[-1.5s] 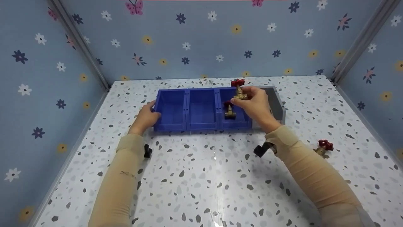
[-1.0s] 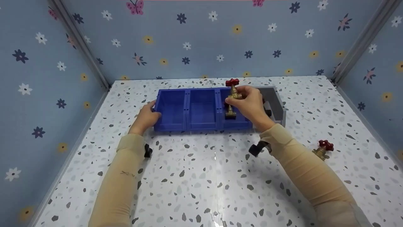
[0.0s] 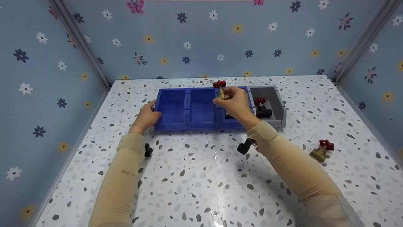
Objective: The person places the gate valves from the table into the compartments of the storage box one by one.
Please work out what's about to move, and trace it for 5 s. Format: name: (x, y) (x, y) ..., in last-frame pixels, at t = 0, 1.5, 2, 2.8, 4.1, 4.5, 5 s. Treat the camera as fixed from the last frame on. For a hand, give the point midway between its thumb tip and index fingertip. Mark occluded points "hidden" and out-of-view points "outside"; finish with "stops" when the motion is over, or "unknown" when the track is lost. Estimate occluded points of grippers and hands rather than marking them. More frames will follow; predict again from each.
brass gate valve with red handwheel: (221, 92) (205, 96) (202, 99) (198, 104) (197, 107) (198, 108) (196, 111)
right hand: (213, 94) (197, 98) (194, 100) (191, 105) (190, 106) (188, 109) (191, 111)

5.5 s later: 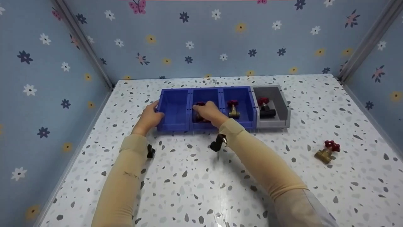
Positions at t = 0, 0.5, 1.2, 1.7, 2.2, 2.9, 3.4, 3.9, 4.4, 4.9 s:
right hand: (195, 103) (195, 103) (195, 98) (200, 96) (204, 96) (216, 96) (225, 95) (236, 97) (244, 100) (257, 100)

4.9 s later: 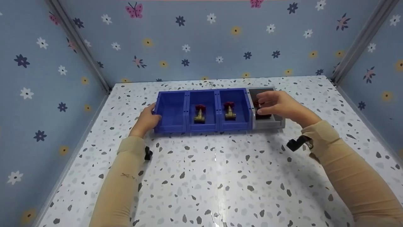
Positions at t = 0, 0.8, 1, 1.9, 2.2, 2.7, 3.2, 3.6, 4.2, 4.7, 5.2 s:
brass gate valve with red handwheel: (315, 157) (315, 157) (315, 157) (315, 157) (315, 157) (315, 157) (315, 157) (322, 152) (319, 151) (315, 147) (305, 142)
right hand: (252, 101) (273, 104) (277, 107) (293, 119) (299, 122) (307, 131) (313, 139) (316, 144) (316, 142) (309, 138) (301, 132)

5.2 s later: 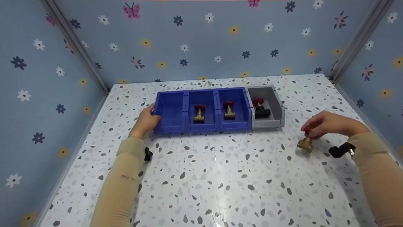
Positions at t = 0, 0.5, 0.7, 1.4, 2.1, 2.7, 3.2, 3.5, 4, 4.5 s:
brass gate valve with red handwheel: (306, 141) (300, 137) (297, 135) (284, 128) (270, 122) (259, 120) (246, 118) (240, 118) (229, 116) (218, 113)
right hand: (300, 130) (294, 125) (291, 124) (278, 117) (266, 112) (252, 109) (240, 108) (234, 108) (221, 106) (209, 102)

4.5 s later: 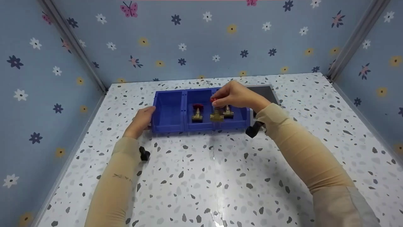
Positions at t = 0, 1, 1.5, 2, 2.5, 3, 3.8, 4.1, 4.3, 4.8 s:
brass gate valve with red handwheel: (216, 112) (194, 112) (181, 109) (173, 111) (170, 111) (168, 114) (168, 118) stops
right hand: (207, 101) (183, 101) (172, 99) (165, 101) (162, 102) (160, 106) (159, 112) stops

